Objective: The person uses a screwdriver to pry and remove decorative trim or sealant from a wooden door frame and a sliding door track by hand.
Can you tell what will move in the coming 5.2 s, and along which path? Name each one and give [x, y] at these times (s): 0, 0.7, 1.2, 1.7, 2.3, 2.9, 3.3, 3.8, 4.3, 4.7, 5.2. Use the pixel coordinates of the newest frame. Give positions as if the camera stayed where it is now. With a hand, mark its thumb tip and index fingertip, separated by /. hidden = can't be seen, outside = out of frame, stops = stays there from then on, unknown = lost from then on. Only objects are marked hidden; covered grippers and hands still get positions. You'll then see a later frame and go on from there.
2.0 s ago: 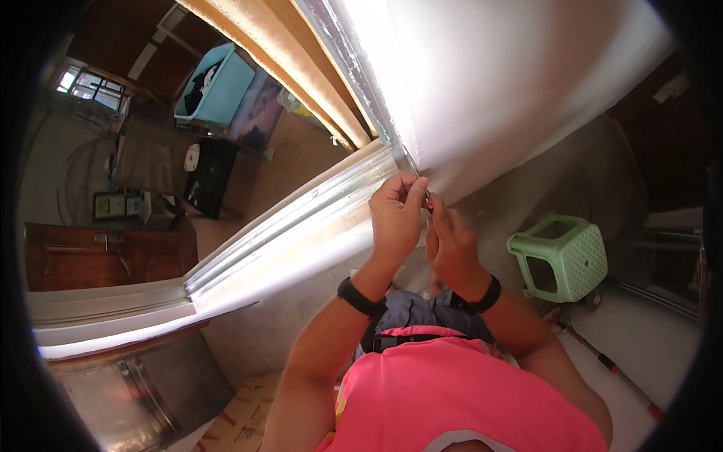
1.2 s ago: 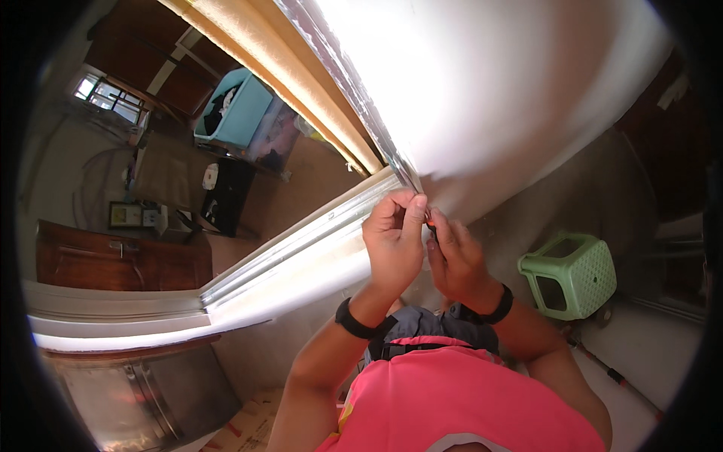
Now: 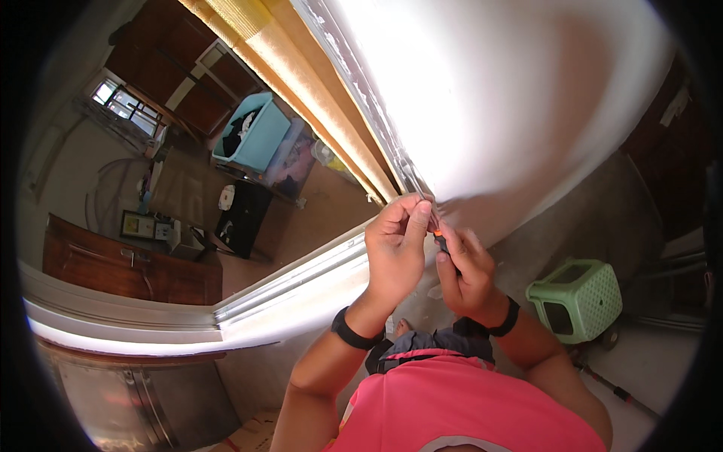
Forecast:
screwdriver with black and orange handle: [436, 231] [444, 226] [441, 233] [437, 229] [434, 224] [428, 205] [422, 163] [431, 182] [438, 211] [435, 211] [429, 223]
left hand: [425, 206]/[434, 204] [406, 206]/[410, 207] [420, 205]/[425, 206] [418, 205]/[427, 207] [396, 190]/[393, 183] [397, 172]/[394, 169] [397, 163]/[395, 162] [400, 163]/[399, 162] [397, 163]/[395, 163] [392, 159]/[391, 161] [402, 165]/[393, 156]
right hand: [444, 255]/[441, 221] [453, 257]/[451, 223] [448, 259]/[444, 234] [444, 256]/[440, 233] [443, 251]/[438, 228] [438, 240]/[439, 200] [433, 210]/[435, 155] [439, 220]/[441, 173] [442, 245]/[446, 205] [443, 238]/[442, 200] [444, 243]/[426, 215]

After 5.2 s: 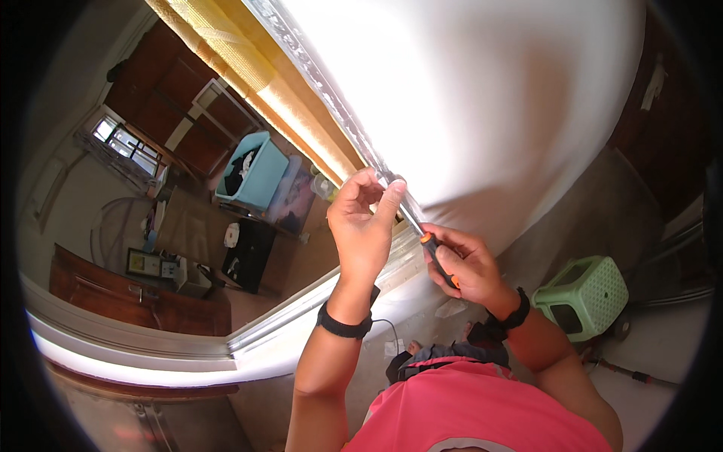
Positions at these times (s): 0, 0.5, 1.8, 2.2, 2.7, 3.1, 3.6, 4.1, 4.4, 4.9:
screwdriver with black and orange handle: [423, 232] [425, 227] [426, 217] [448, 252] [470, 261] [481, 258] [487, 257] [497, 254] [501, 254] [510, 249]
left hand: [394, 183]/[386, 177] [385, 181]/[381, 175] [371, 170]/[381, 172] [366, 148]/[358, 151] [295, 74]/[297, 83] [255, 20]/[242, 34] [249, 20]/[241, 27] [225, 21]/[234, 2] [224, 53]/[248, 16] [214, 47]/[235, 18]
right hand: [438, 247]/[419, 226] [436, 243]/[420, 223] [435, 240]/[426, 217] [459, 273]/[450, 254] [482, 279]/[473, 262] [494, 278]/[487, 262] [500, 275]/[493, 261] [508, 273]/[501, 258] [511, 273]/[505, 257] [519, 271]/[514, 253]

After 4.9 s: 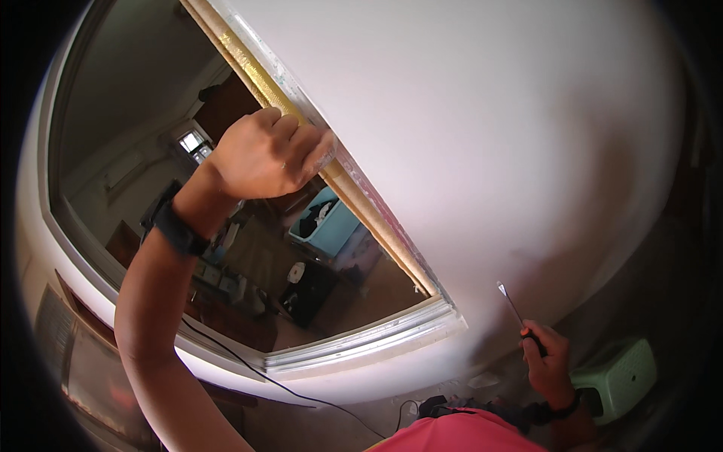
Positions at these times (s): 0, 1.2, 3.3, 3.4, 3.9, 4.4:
screwdriver with black and orange handle: [522, 324] [515, 326] [511, 342] [509, 341] stops
left hand: [307, 148]/[321, 131] [305, 146]/[323, 133] [316, 132]/[321, 124] [311, 136]/[316, 129] [328, 133]/[312, 145] [335, 134]/[332, 152]
right hand: [526, 344]/[524, 328] [522, 341]/[519, 325] [515, 359]/[514, 342] [514, 358]/[513, 342] [508, 356]/[507, 342] [513, 352]/[510, 340]

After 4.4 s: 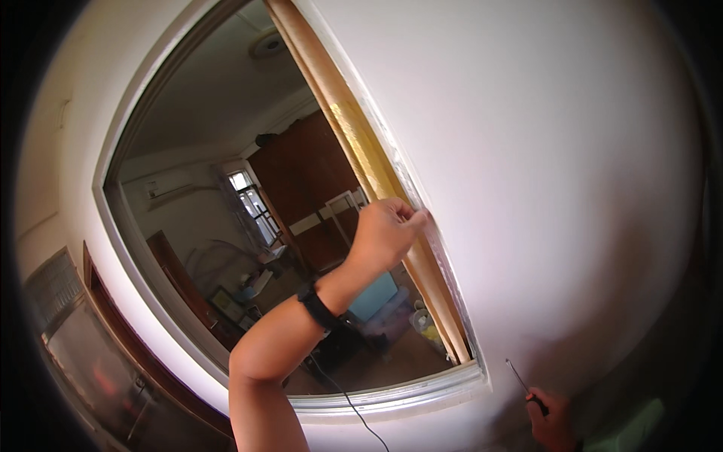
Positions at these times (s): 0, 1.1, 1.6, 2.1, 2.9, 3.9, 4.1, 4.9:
left hand: [418, 208]/[412, 222] [428, 208]/[418, 223] [421, 211]/[420, 219] [416, 217]/[416, 227] [400, 229]/[417, 208] [388, 218]/[426, 208] [387, 222]/[428, 206] [399, 270]/[447, 264]
right hand: [534, 401]/[533, 391] [527, 392]/[526, 380] [525, 395]/[523, 384] [526, 406]/[525, 400] [527, 405]/[527, 395] [531, 400]/[531, 388] [528, 399]/[529, 387] [518, 410]/[519, 396]

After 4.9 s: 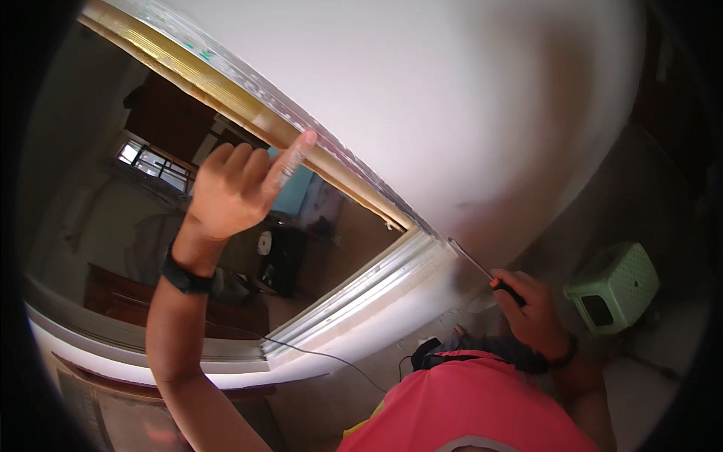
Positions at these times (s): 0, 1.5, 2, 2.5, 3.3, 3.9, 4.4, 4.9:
screwdriver with black and orange handle: [490, 277] [454, 280] [419, 317] [439, 342] [483, 325] [465, 328] [437, 326] hidden
left hand: [257, 166]/[314, 126] [365, 329]/[350, 315] [357, 382]/[349, 375] [344, 333]/[317, 333] [350, 316]/[320, 318] [293, 329]/[290, 328] [307, 325]/[310, 324] [294, 320]/[295, 319]
right hand: [501, 295]/[497, 277] [464, 290]/[460, 275] [432, 322]/[423, 311] [451, 350]/[441, 339] [492, 334]/[487, 322] [475, 336]/[471, 325] [453, 334]/[450, 327] [450, 328]/[446, 320]

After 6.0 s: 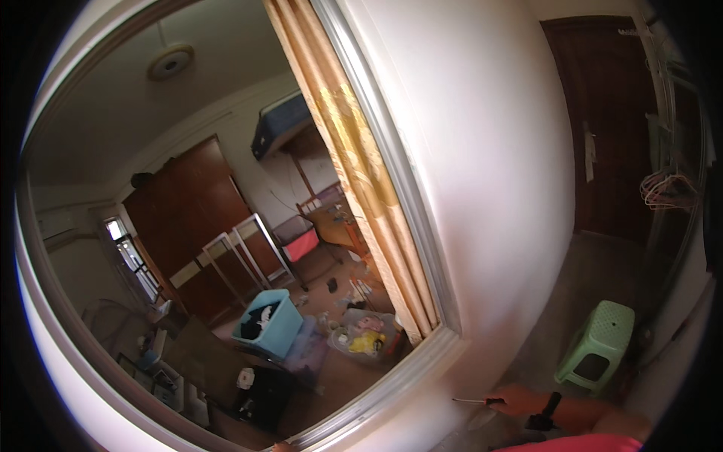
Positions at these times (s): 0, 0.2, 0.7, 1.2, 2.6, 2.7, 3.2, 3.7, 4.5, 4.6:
screwdriver with black and orange handle: [483, 401] [487, 402] [492, 404] [500, 391] [494, 357] [478, 358] [444, 360] [400, 432] outside outside
left hand: [296, 442]/[290, 443] [295, 442]/[291, 444] [362, 440]/[363, 438] [388, 430]/[355, 407] [385, 433]/[349, 417] [382, 434]/[349, 418] outside outside outside outside
right hand: [492, 408]/[486, 402] [496, 409]/[490, 402] [500, 412]/[492, 404] [510, 398]/[502, 389] [507, 359]/[497, 353] [492, 359]/[482, 354] [456, 359]/[450, 357] [408, 433]/[400, 430] outside outside

